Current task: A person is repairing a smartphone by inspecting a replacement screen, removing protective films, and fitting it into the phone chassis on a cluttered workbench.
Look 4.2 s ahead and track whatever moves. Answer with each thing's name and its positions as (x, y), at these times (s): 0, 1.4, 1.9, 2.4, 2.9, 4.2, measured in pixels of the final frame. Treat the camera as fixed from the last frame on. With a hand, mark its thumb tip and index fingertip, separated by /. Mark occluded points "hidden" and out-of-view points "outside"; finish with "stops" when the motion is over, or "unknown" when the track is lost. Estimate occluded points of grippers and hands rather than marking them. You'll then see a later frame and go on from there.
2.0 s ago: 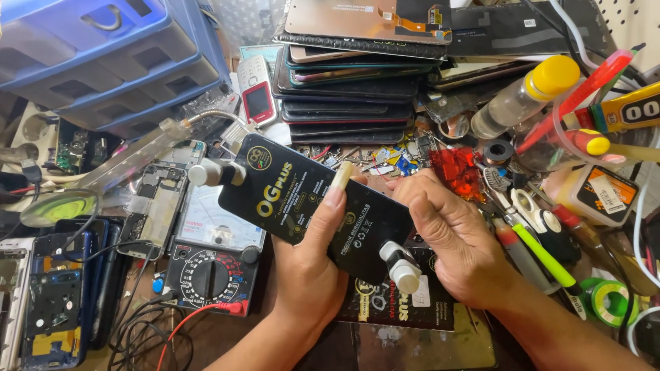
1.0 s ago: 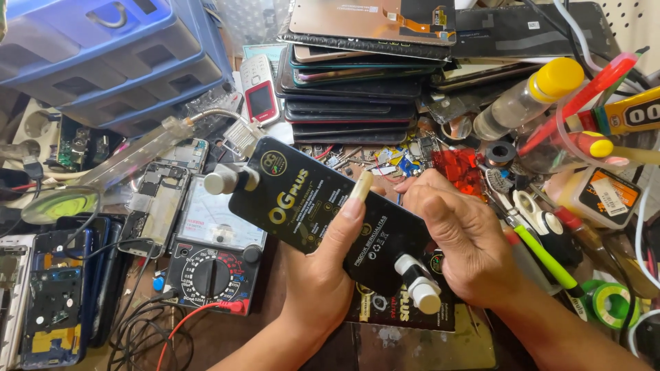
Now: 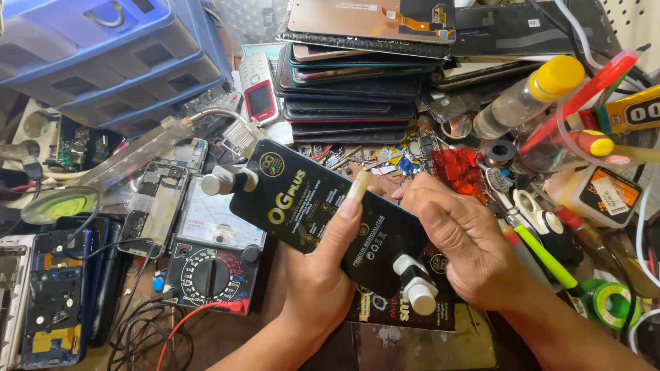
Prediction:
light blue smartphone with two screen clamps: (326, 215) (324, 206) (322, 205) (326, 208) (318, 202) (330, 202)
left hand: (351, 203)/(358, 172) (337, 189)/(341, 159) (328, 184)/(335, 156) (337, 187)/(339, 159) (340, 186)/(347, 157) (344, 189)/(356, 162)
right hand: (428, 208)/(425, 245) (454, 166)/(434, 201) (420, 202)/(402, 206) (431, 186)/(425, 225) (418, 195)/(425, 164) (457, 166)/(440, 225)

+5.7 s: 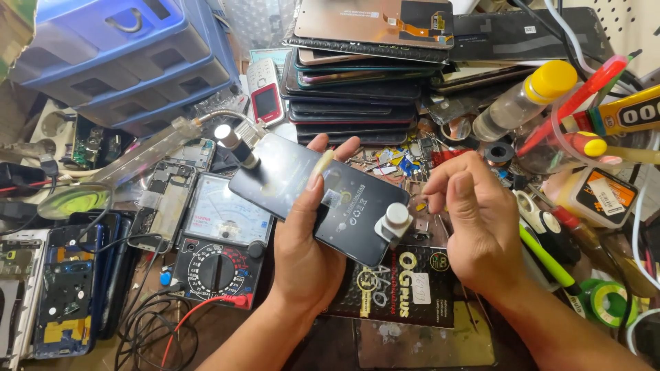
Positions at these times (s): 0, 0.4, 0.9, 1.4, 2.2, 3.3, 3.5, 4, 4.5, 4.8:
light blue smartphone with two screen clamps: (320, 199) (307, 191) (314, 204) (298, 206) (312, 195) (336, 191) (336, 192) (351, 182) (350, 187) (359, 193)
left hand: (318, 180)/(325, 138) (308, 180)/(325, 154) (337, 196)/(338, 158) (322, 202)/(318, 166) (307, 181)/(316, 147) (286, 195)/(330, 167) (286, 196)/(329, 171) (280, 203)/(339, 172) (330, 186)/(357, 174) (344, 192)/(376, 171)
right hand: (463, 177)/(428, 194) (374, 251)/(407, 228) (367, 226)/(406, 215) (362, 238)/(400, 223) (388, 227)/(381, 207) (406, 195)/(405, 198) (402, 204)/(402, 201) (419, 189)/(424, 181) (414, 205)/(418, 192) (403, 213)/(403, 195)

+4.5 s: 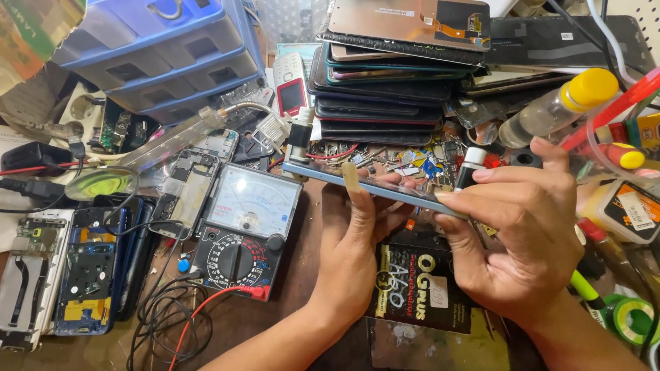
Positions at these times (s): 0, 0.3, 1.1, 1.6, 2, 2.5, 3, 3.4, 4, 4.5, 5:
light blue smartphone with two screen clamps: (376, 190) (385, 196) (335, 197) (430, 224) (432, 216) (434, 215) (424, 211) (430, 215) (403, 201) (383, 239) (397, 255)
left hand: (357, 188)/(382, 177) (371, 194)/(402, 175) (410, 215)/(332, 193) (443, 246)/(384, 164) (438, 251)/(393, 157) (431, 248)/(399, 165) (438, 236)/(399, 159) (430, 244)/(400, 154) (428, 238)/(416, 135) (418, 255)/(417, 143) (432, 281)/(444, 183)
right hand: (443, 212)/(448, 200) (432, 219)/(432, 201) (431, 240)/(433, 225) (486, 246)/(480, 217) (489, 233)/(483, 217) (488, 220)/(490, 226) (481, 206)/(463, 195) (541, 174)/(504, 190) (468, 181)/(449, 142) (470, 220)/(489, 165) (469, 240)/(463, 225)

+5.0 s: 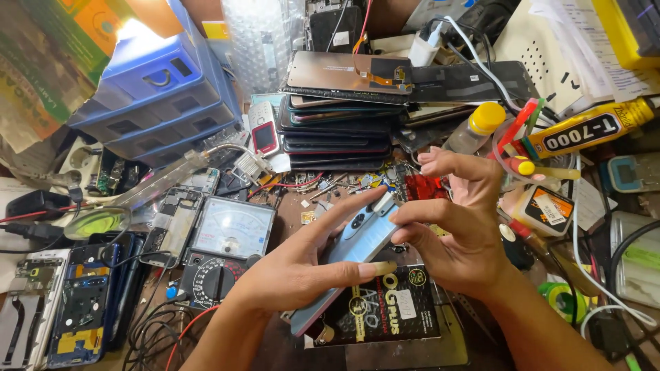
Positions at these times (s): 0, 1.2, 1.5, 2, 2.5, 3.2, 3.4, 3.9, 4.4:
light blue smartphone with two screen clamps: (348, 253) (354, 262) (352, 261) (356, 258) (339, 238) (334, 231) (343, 221) (337, 231) (311, 233)
left hand: (374, 269)/(384, 194) (376, 278)/(389, 193) (366, 269)/(382, 194) (366, 259)/(378, 191) (367, 254)/(355, 190) (324, 237)/(360, 227) (343, 205)/(363, 184) (336, 227)/(343, 223) (291, 223)/(301, 212)
right hand: (399, 234)/(396, 224) (373, 243)/(364, 255) (370, 240)/(364, 244) (367, 247)/(362, 253) (433, 211)/(417, 177) (366, 237)/(378, 248) (374, 233)/(371, 231) (356, 257)/(360, 243) (358, 273)/(361, 264)

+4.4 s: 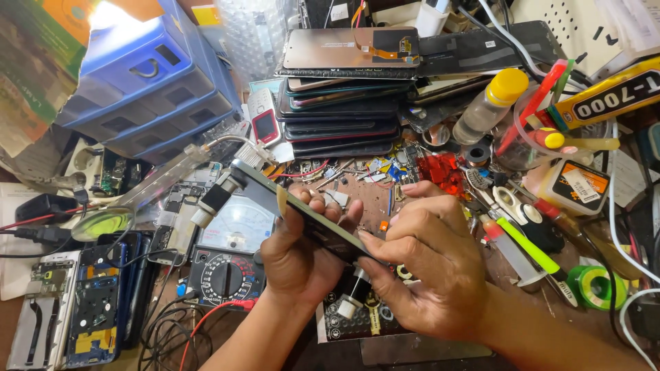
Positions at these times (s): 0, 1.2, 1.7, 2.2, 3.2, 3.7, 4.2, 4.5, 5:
light blue smartphone with two screen clamps: (315, 222) (306, 223) (303, 216) (308, 213) (299, 210) (309, 214) (334, 196) (323, 226) (295, 216)
left hand: (294, 212)/(305, 200) (279, 204)/(294, 197) (278, 200)/(294, 193) (292, 197)/(311, 194) (281, 194)/(300, 191) (301, 198)/(302, 170) (301, 201)/(326, 149) (294, 205)/(326, 175) (242, 200)/(293, 185)
right hand: (365, 261)/(368, 251) (359, 264)/(372, 260) (358, 258)/(359, 240) (365, 255)/(349, 226) (357, 247)/(371, 244) (358, 241)/(357, 220) (395, 198)/(380, 179) (377, 216)/(359, 200) (370, 260)/(390, 214)

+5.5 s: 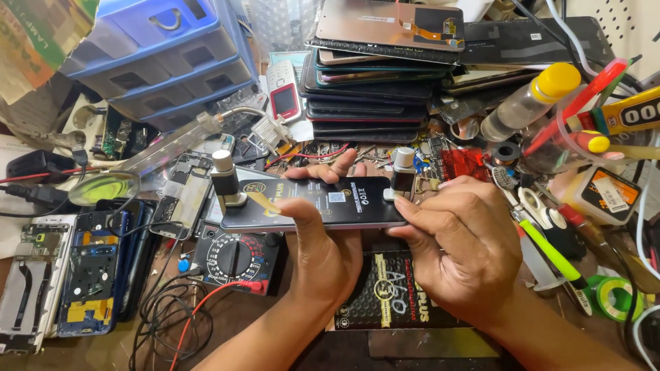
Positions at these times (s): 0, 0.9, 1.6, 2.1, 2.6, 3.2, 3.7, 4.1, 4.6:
light blue smartphone with two screen clamps: (315, 204) (304, 225) (302, 236) (302, 236) (308, 212) (319, 201) (332, 208) (328, 205) (327, 203)
left hand: (279, 206)/(309, 172) (317, 231)/(293, 186) (321, 242)/(281, 191) (319, 246)/(281, 197) (267, 214)/(297, 184) (249, 174)/(329, 166) (275, 182)/(341, 178) (280, 179)/(334, 175) (284, 183)/(352, 193)
right hand: (394, 219)/(398, 205) (393, 215)/(394, 196) (391, 216)/(395, 202) (390, 215)/(400, 209) (389, 232)/(404, 232) (389, 267)/(409, 234) (398, 236)/(386, 257) (407, 256)/(362, 252) (402, 254)/(356, 262)

